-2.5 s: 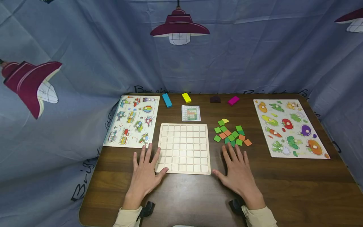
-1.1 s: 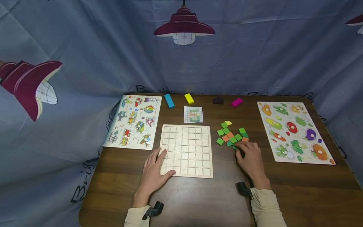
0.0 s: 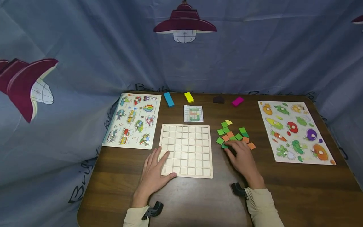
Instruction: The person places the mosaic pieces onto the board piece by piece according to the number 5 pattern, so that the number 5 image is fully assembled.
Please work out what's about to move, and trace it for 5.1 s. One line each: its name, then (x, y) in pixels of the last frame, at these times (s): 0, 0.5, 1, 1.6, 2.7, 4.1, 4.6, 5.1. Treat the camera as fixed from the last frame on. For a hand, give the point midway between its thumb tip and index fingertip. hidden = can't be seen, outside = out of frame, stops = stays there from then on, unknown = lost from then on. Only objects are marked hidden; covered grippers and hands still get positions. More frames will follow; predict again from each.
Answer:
dark green quarter-circle tile: (225, 147) (187, 138) (178, 136) stops
light green square tile: (242, 145) (242, 145) (242, 145) (242, 145) (240, 147) (209, 140) (233, 148) (234, 149)
right hand: (228, 147) (190, 139) (180, 136) (183, 138) (246, 151) (215, 143) (238, 151) (254, 148)

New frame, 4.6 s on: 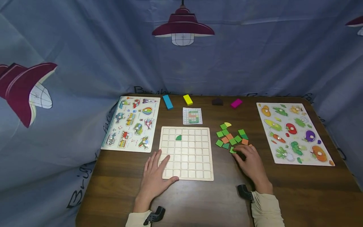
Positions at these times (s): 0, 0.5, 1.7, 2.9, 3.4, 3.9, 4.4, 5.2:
orange square tile: (250, 148) (248, 148) (178, 144) stops
orange square tile: (245, 142) (245, 142) (245, 142) (243, 142) (243, 144) (238, 143) (191, 150) (178, 151)
right hand: (238, 153) (253, 150) (180, 146) (244, 145) (248, 146) (241, 146) (194, 152) (181, 154)

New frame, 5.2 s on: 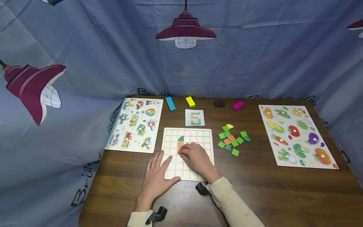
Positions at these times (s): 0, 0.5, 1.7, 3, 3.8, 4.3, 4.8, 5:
orange square tile: (227, 141) (227, 141) (227, 143) (227, 141) (195, 149) (187, 151) stops
right hand: (183, 155) (210, 148) (232, 144) (232, 142) (198, 150) (189, 153) (208, 149) (228, 143)

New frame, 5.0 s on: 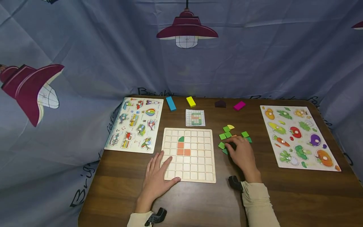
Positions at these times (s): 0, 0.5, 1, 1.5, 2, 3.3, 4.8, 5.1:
orange square tile: (234, 137) (234, 137) (235, 139) (200, 153) (194, 153) stops
right hand: (229, 144) (239, 141) (238, 142) (204, 154) (197, 156) (217, 156) (238, 154) (231, 150)

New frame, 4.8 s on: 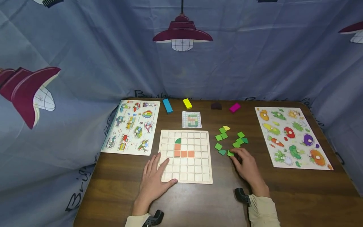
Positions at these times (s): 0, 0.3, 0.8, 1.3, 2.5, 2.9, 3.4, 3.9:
light green square tile: (230, 153) (223, 150) (193, 143) (184, 140) stops
light green square tile: (236, 145) (236, 145) (236, 145) (236, 145) (235, 146) (236, 149) (207, 142) (191, 141)
right hand: (234, 155) (227, 151) (196, 144) (186, 142) (241, 152) (241, 151) (212, 144) (194, 143)

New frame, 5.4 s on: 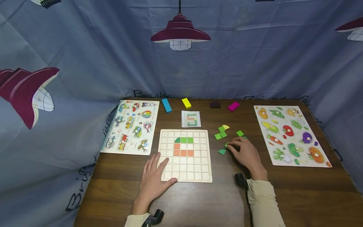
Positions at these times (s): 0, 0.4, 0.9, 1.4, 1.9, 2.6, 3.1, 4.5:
light green square tile: (227, 145) (234, 149) (232, 146) (203, 142) (197, 140) stops
yellow quarter-circle tile: (226, 127) (226, 127) (226, 127) (226, 127) (226, 127) (226, 127) (226, 127) (202, 150)
right hand: (232, 146) (237, 150) (236, 148) (207, 143) (199, 143) (215, 137) (230, 127) (204, 151)

